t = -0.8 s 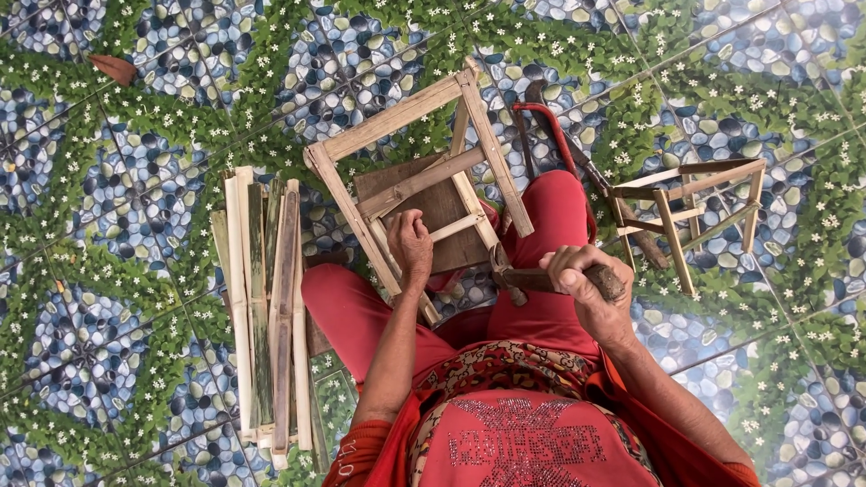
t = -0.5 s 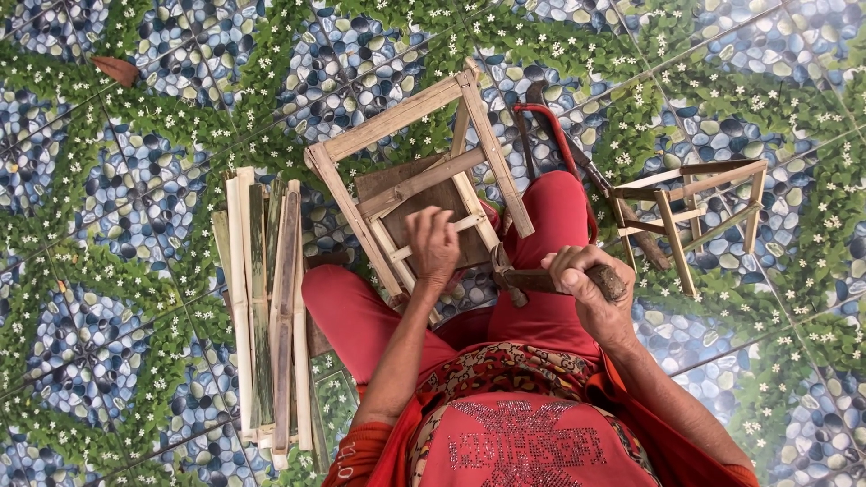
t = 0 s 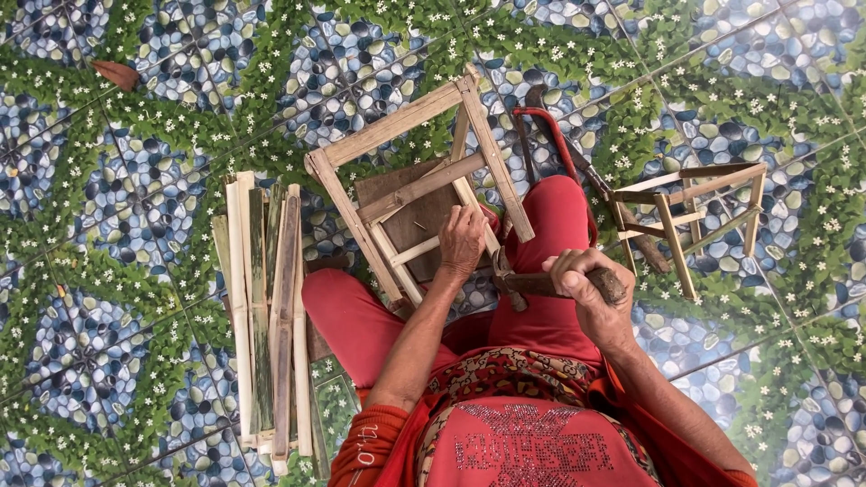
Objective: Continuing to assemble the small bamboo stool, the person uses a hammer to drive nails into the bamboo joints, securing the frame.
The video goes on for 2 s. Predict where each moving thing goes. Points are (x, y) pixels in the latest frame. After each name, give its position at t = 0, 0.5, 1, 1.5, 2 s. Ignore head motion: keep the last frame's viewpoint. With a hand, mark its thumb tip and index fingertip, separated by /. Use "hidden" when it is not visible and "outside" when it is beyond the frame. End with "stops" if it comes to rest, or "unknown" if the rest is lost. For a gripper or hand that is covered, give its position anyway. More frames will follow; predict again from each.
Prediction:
claw hammer with wooden handle: (541, 284) (535, 279) (525, 273) (518, 272) (530, 264)
right hand: (565, 273)/(571, 293) (550, 265)/(556, 284) (520, 261)/(528, 277) (513, 255)/(519, 270) (538, 235)/(543, 253)

